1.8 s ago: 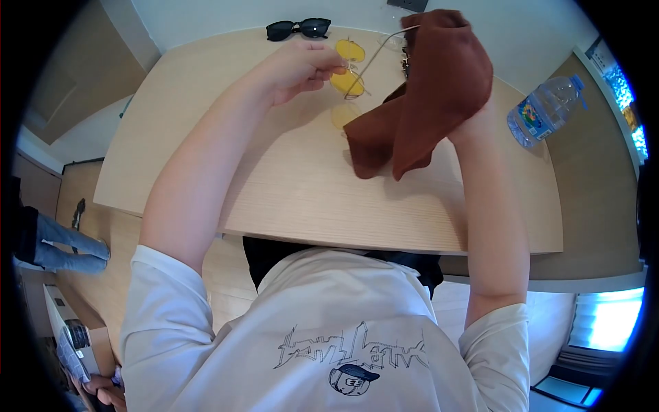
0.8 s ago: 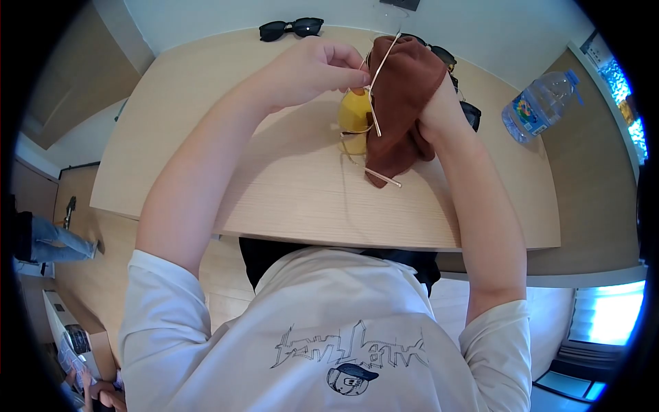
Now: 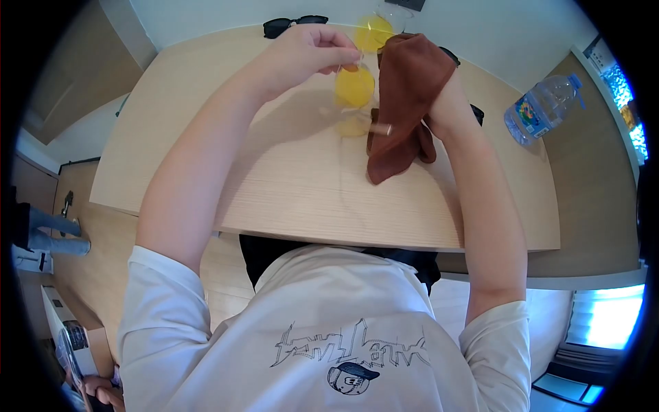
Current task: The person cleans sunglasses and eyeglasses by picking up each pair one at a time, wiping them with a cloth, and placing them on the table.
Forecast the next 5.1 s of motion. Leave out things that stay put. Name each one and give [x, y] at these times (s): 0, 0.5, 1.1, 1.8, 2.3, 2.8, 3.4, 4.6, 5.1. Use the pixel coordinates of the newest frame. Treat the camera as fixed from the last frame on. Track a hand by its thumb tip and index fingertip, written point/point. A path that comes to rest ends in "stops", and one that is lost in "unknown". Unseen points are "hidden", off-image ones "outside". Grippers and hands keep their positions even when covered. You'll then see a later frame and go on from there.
brown cleaning cloth: [406, 101] [397, 115] [400, 123] [386, 120] [397, 107] [387, 109] [401, 117] [403, 103] [385, 125]
yellow-lens sunglasses: [362, 60] [360, 50] [368, 60] [361, 46] [326, 38] [363, 57] [372, 75] [303, 35] [299, 37]
left hand: [357, 60]/[356, 63] [356, 44]/[354, 48] [363, 58]/[360, 59] [358, 47]/[354, 51] [319, 31]/[320, 38] [360, 59]/[358, 64] [360, 69]/[373, 57] [293, 31]/[289, 31] [297, 16]/[298, 6]
right hand: [385, 89]/[389, 68] [373, 97]/[365, 77] [376, 102]/[368, 81] [357, 87]/[354, 71] [369, 86]/[372, 67] [374, 108]/[373, 86] [391, 64]/[376, 67] [413, 50]/[391, 58] [368, 85]/[349, 92]

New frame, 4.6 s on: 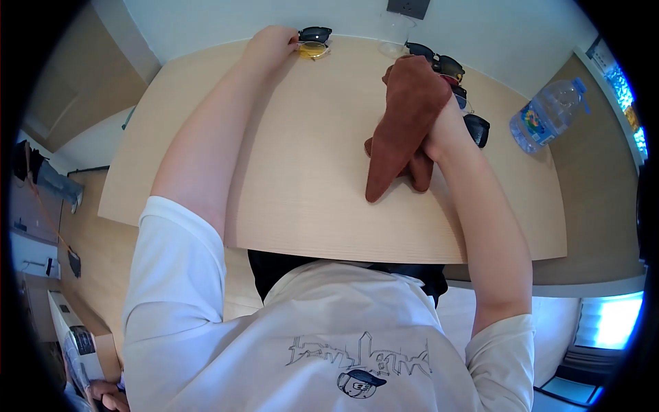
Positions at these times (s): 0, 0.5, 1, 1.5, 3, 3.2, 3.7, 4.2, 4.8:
brown cleaning cloth: [408, 119] [389, 145] [382, 209] [390, 210] [401, 126] [397, 129] [393, 131] [396, 129] [390, 149]
thick-framed black sunglasses: [475, 128] [475, 128] [475, 128] [481, 143] [378, 104] [378, 108] [371, 109] [368, 106] [349, 66]
left hand: [295, 44]/[291, 44] [298, 30]/[299, 19] [460, 114]/[454, 105] [455, 128]/[456, 119] [370, 86]/[370, 89] [372, 102]/[365, 89] [364, 91]/[358, 93] [361, 94]/[353, 94] [339, 49]/[346, 57]
right hand: [417, 65]/[395, 73] [371, 104]/[353, 111] [348, 198]/[328, 181] [366, 206]/[336, 172] [379, 106]/[379, 83] [373, 103]/[372, 86] [370, 116]/[376, 93] [372, 89]/[376, 88] [369, 116]/[358, 110]

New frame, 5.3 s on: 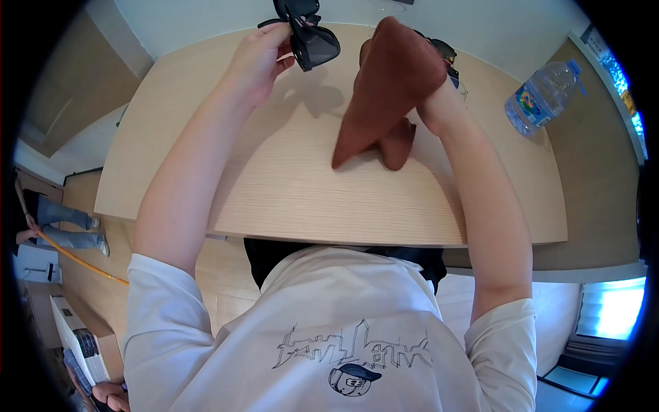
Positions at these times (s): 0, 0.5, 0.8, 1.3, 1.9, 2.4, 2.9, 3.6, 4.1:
brown cleaning cloth: [391, 91] [404, 61] [417, 51] [420, 60] [431, 70] [449, 77] [448, 56] [421, 93] [406, 103]
thick-framed black sunglasses: [306, 26] [304, 25] [306, 27] [304, 26] [305, 27] [305, 26] [309, 28] [332, 39] [340, 52]
left hand: [292, 22]/[307, 29] [289, 22]/[300, 28] [293, 23]/[303, 29] [285, 24]/[302, 26] [289, 21]/[305, 27] [290, 19]/[305, 29] [290, 22]/[310, 27] [318, 27]/[331, 33] [336, 52]/[333, 57]
right hand: [375, 82]/[372, 64] [441, 32]/[420, 22] [452, 30]/[434, 16] [458, 30]/[431, 16] [477, 29]/[419, 7] [489, 19]/[470, 0] [404, 49]/[399, 32] [374, 94]/[373, 95] [371, 111]/[368, 106]

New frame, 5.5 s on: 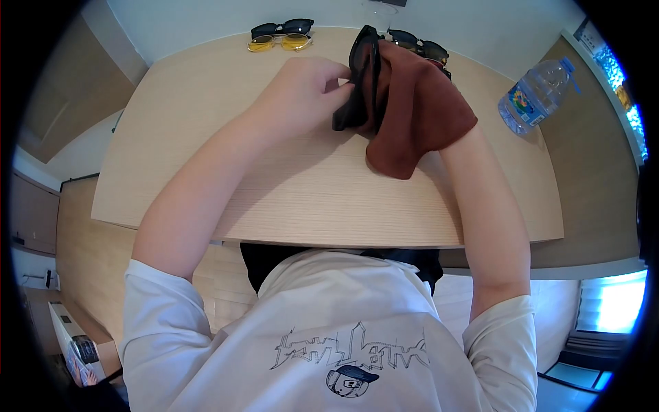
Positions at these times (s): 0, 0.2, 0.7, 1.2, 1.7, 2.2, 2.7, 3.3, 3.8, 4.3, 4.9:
brown cleaning cloth: [417, 108] [416, 103] [425, 88] [396, 108] [389, 111] [388, 108] [404, 101] [417, 103] [406, 101] stops
thick-framed black sunglasses: [357, 79] [359, 79] [344, 48] [344, 59] [348, 64] [333, 54] [332, 40] [347, 71] [353, 97] [360, 87] [347, 78]
left hand: [348, 89]/[353, 78] [347, 88]/[352, 77] [336, 54]/[345, 53] [337, 59]/[340, 53] [342, 57]/[343, 55] [329, 40]/[330, 43] [315, 27]/[318, 35] [353, 61]/[349, 58] [353, 94]/[347, 52] [359, 84]/[355, 50] [343, 53]/[342, 57]
right hand: [372, 120]/[373, 88] [375, 108]/[369, 88] [390, 91]/[387, 83] [366, 136]/[351, 120] [356, 122]/[337, 125] [347, 115]/[331, 109] [353, 88]/[344, 66] [368, 64]/[347, 55] [362, 95]/[353, 80] [382, 102]/[377, 74] [379, 95]/[383, 81]

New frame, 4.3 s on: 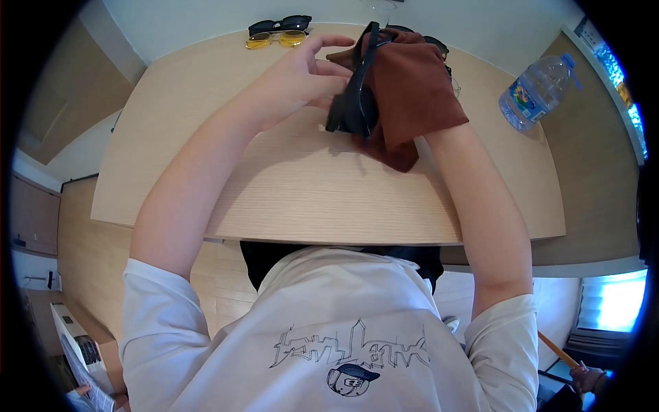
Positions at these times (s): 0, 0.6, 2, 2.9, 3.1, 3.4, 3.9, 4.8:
brown cleaning cloth: [410, 93] [405, 93] [399, 102] [398, 105] [396, 103] [395, 104] [393, 104] [374, 144]
thick-framed black sunglasses: [357, 82] [344, 73] [281, 35] [279, 42] [276, 43] [277, 43] [278, 44] [284, 40]
left hand: [356, 79]/[352, 45] [339, 48]/[338, 52] [271, 36]/[270, 23] [269, 41]/[275, 32] [269, 42]/[273, 26] [268, 44]/[270, 26] [273, 44]/[276, 24] [379, 50]/[379, 41]
right hand: [380, 97]/[374, 70] [377, 91]/[381, 76] [374, 97]/[369, 92] [374, 101]/[372, 97] [368, 101]/[367, 96] [365, 102]/[364, 96] [364, 96]/[368, 94] [369, 178]/[373, 155]

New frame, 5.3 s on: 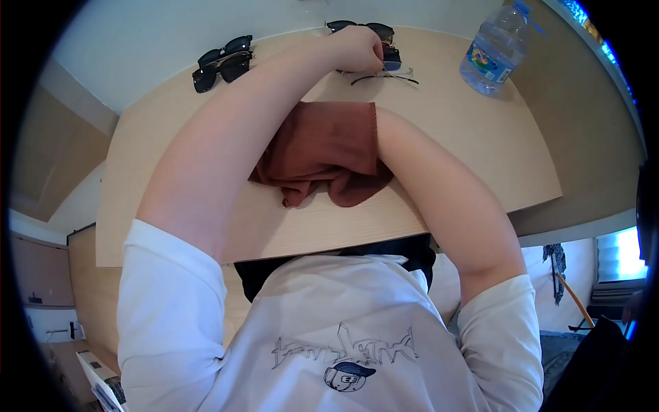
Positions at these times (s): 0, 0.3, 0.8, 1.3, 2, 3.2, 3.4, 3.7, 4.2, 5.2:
brown cleaning cloth: [324, 150] [322, 149] [320, 150] [319, 143] [329, 100] [328, 99] [321, 104] [322, 104] [326, 103] [329, 93]
clear wire-frame eyeglasses: [384, 74] [379, 79] [372, 83] [290, 31] [227, 92] [209, 82] [210, 79] [219, 70] [222, 65] [231, 83]
left hand: [379, 70]/[376, 62] [375, 75]/[369, 67] [368, 74]/[365, 68] [308, 43]/[306, 36] [260, 74]/[267, 66] [251, 56]/[261, 57] [247, 55]/[261, 55] [254, 51]/[267, 54] [262, 54]/[266, 58] [273, 68]/[273, 75]
right hand: [329, 179]/[310, 175] [331, 179]/[310, 176] [333, 179]/[302, 176] [338, 171]/[320, 165] [300, 107]/[284, 79] [312, 110]/[300, 92] [302, 126]/[283, 109] [299, 119]/[281, 101] [306, 114]/[293, 96] [299, 106]/[295, 79]

